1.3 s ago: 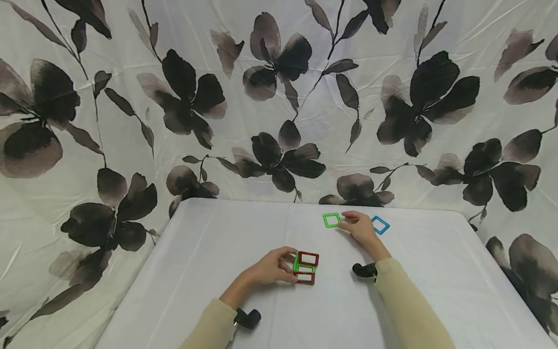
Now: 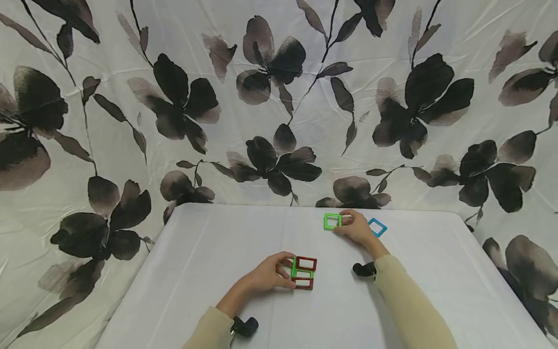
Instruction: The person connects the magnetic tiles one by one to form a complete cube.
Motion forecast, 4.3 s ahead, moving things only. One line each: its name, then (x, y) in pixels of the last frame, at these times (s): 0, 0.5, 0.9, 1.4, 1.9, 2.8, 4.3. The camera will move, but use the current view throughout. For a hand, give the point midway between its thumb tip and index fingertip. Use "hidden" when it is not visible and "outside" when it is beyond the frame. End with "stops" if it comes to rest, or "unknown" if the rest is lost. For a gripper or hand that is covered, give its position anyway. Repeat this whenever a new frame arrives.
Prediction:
green square magnetic tile: (332, 222) (339, 229) (333, 233) (333, 250) (329, 260) (320, 271) (317, 270)
right hand: (329, 221) (333, 224) (329, 231) (329, 246) (321, 255) (310, 271) (307, 269)

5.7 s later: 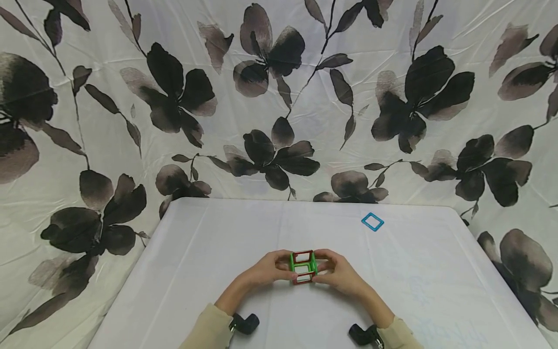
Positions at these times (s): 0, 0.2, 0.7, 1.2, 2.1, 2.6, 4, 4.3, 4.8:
right hand: (304, 264) (304, 263) (305, 264) (304, 265) (304, 267) (322, 251) (366, 223) stops

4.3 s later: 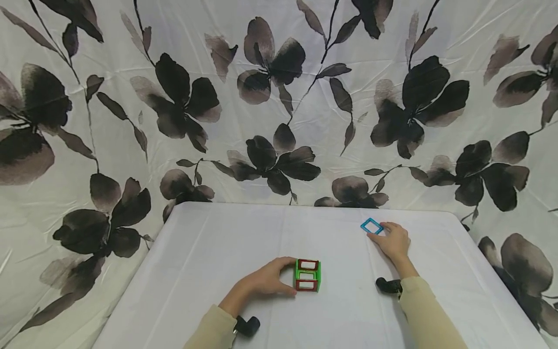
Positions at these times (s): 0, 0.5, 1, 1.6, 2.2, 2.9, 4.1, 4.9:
blue square magnetic tile: (372, 227) (373, 224) (353, 232) (329, 246) (316, 257) (310, 267) stops
left hand: (290, 275) (290, 274) (291, 273) (294, 272) (294, 273) (294, 273) (294, 265) (293, 262)
right hand: (366, 227) (366, 225) (347, 232) (323, 246) (310, 257) (304, 265) (306, 268) (309, 267)

